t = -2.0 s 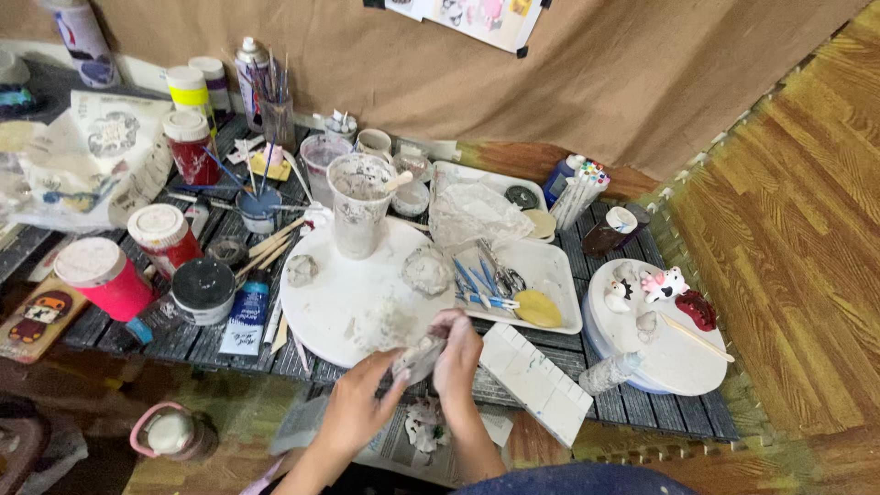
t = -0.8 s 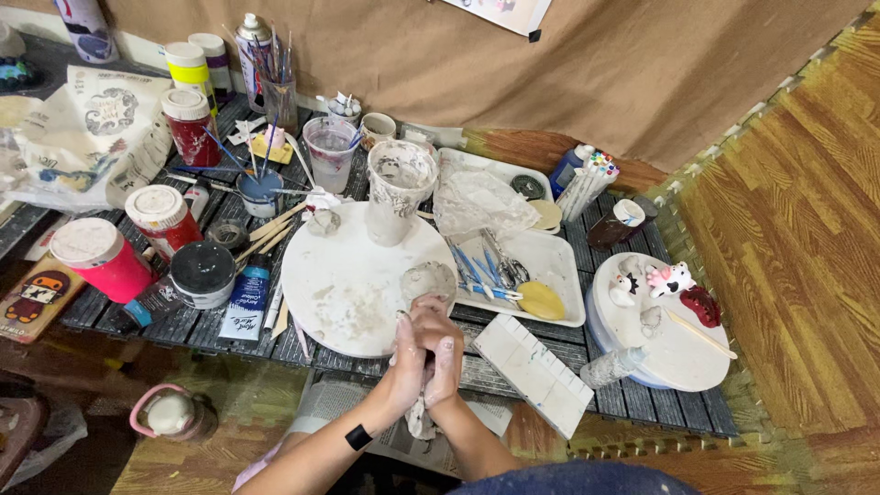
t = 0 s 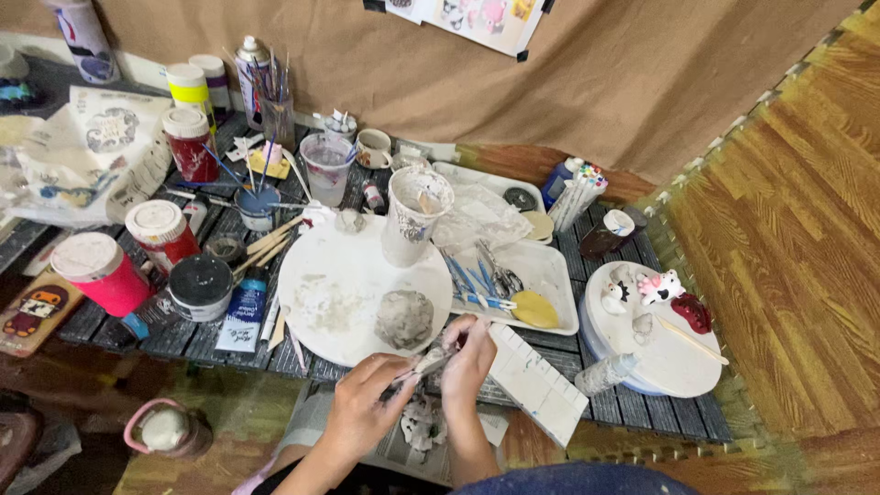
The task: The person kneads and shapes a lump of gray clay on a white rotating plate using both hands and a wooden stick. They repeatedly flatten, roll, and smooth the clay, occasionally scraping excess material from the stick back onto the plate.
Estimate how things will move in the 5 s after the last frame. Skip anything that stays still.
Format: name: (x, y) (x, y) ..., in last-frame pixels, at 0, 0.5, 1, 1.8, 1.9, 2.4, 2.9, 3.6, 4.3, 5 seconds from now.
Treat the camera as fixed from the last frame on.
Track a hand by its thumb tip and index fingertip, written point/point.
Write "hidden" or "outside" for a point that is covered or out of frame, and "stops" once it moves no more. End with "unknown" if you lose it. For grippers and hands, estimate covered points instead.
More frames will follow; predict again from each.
flattened gray clay slab: (429, 363) (404, 414) (411, 411) (425, 365) (416, 361) (384, 321) (392, 320) (385, 327) (386, 339) (378, 341)
left hand: (410, 383)/(407, 362) (394, 314)/(438, 305) (376, 328)/(413, 297) (370, 357)/(369, 336) (385, 372)/(382, 337) (372, 336)/(372, 323) (385, 347)/(385, 332) (379, 344)/(381, 331) (386, 353)/(383, 334) (363, 334)/(371, 328)
right hand: (487, 322)/(453, 340) (460, 354)/(422, 363) (435, 341)/(404, 344) (457, 286)/(434, 303) (451, 284)/(428, 300) (403, 318)/(395, 320) (414, 309)/(406, 309) (414, 326)/(408, 325) (415, 328)/(412, 336) (382, 356)/(391, 325)

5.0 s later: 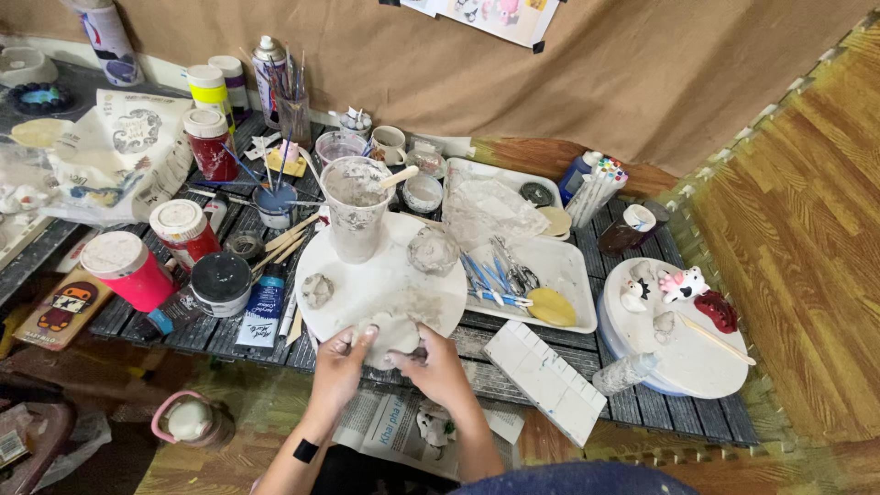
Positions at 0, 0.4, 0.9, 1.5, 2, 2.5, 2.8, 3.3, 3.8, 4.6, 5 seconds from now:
flattened gray clay slab: (386, 340) (381, 339) (386, 322) (361, 306) (358, 312) (391, 322) (388, 310) stops
small gray clay lump: (316, 290) (316, 290) (316, 290) (316, 290) (316, 290) (334, 321) (419, 368) (448, 386) (431, 374) (434, 376) (433, 410)
left hand: (372, 333)/(380, 326) (362, 328)/(378, 329) (351, 320)/(359, 304) (371, 368)/(362, 337) (313, 299)/(291, 265) (351, 331)/(332, 288) (411, 385)/(408, 353) (432, 408)/(428, 368) (427, 403)/(413, 354) (421, 392)/(416, 365) (409, 391)/(420, 351)
right hand: (391, 355)/(400, 323) (398, 347)/(392, 340) (408, 317)/(410, 298) (368, 319)/(369, 313) (369, 348)/(362, 320) (401, 334)/(399, 315) (442, 329)/(419, 350) (487, 346)/(453, 367) (478, 350)/(442, 349) (488, 351)/(451, 361) (477, 355)/(444, 386)

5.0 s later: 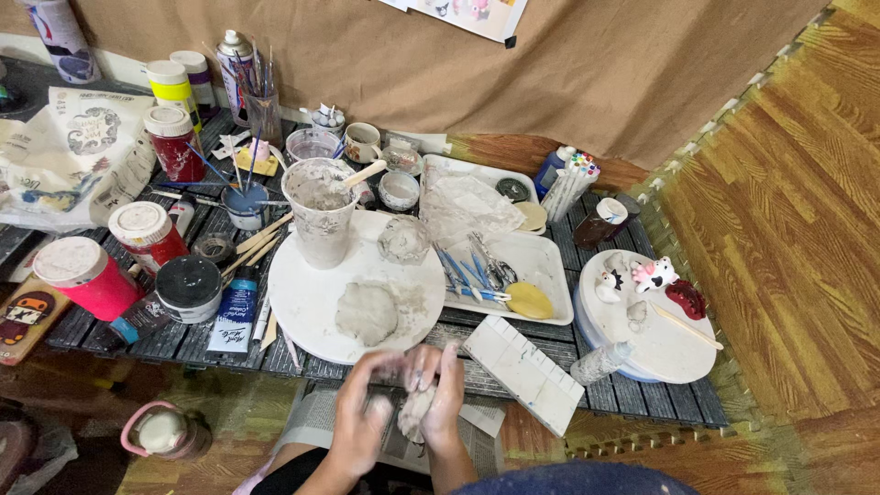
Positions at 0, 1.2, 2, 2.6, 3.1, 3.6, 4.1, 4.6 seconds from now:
small gray clay lump: (415, 410) (401, 404) (392, 412) (395, 405) (394, 399) (402, 420) (397, 434) (399, 419)
left hand: (391, 392)/(401, 351) (348, 358)/(406, 336) (347, 342)/(394, 324) (389, 355)/(421, 355) (357, 366)/(421, 350) (371, 325)/(439, 324) (425, 379)/(424, 383) (356, 355)/(402, 337)
right hand: (459, 353)/(426, 385) (434, 370)/(406, 390) (440, 367)/(405, 403) (404, 373)/(371, 384) (406, 360)/(377, 376) (443, 396)/(401, 395) (404, 399)/(380, 398) (426, 385)/(396, 376)

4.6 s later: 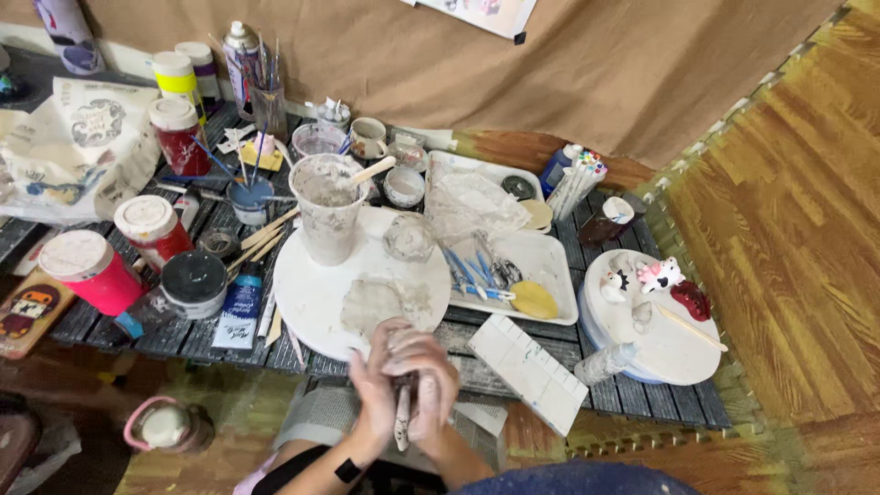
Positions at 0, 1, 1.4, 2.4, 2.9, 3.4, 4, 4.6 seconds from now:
small gray clay lump: (401, 415) (413, 365) (416, 375) (399, 400) (397, 401) (392, 381) (388, 391) (400, 385)
left hand: (358, 350)/(404, 333) (407, 380)/(403, 351) (407, 393)/(402, 384) (394, 391)/(394, 390) (393, 385)/(383, 395) (374, 371)/(381, 379) (393, 384)/(384, 399) (384, 393)/(387, 391)
right hand: (429, 382)/(398, 372) (434, 355)/(431, 351) (422, 364)/(420, 359) (417, 376)/(397, 400) (417, 375)/(410, 389) (448, 375)/(399, 346) (412, 372)/(391, 346) (421, 377)/(399, 383)

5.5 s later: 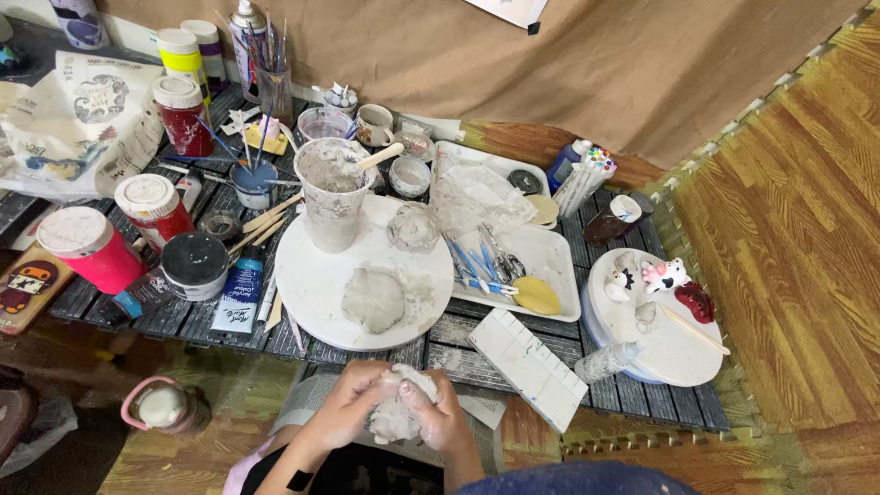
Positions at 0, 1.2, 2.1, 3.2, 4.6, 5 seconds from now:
small gray clay lump: (399, 404) (392, 386) (393, 395) (391, 376) (404, 374) (401, 353)
left hand: (383, 377)/(396, 379) (383, 371)/(382, 372) (385, 386)/(386, 377) (378, 363)/(378, 354) (399, 383)/(392, 338) (380, 363)/(384, 349)
right hand: (409, 392)/(399, 400) (408, 382)/(390, 388) (415, 381)/(410, 374) (408, 375)/(400, 362) (412, 360)/(406, 354) (441, 354)/(431, 353)

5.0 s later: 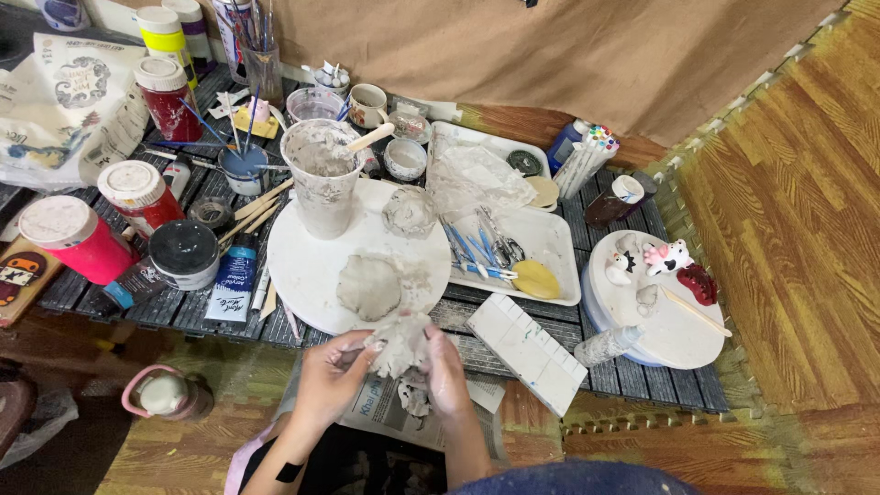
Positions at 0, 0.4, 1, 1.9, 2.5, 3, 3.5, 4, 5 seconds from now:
small gray clay lump: (397, 342) (396, 351) (381, 342) (392, 335) (380, 346) (378, 351) (384, 355) (376, 357) (386, 358)
right hand: (438, 342)/(428, 341) (409, 356)/(405, 329) (408, 364)/(406, 328) (404, 363)/(422, 316) (413, 355)/(421, 313) (412, 357)/(411, 338) (409, 349)/(407, 339) (406, 359)/(406, 347) (409, 349)/(408, 338)

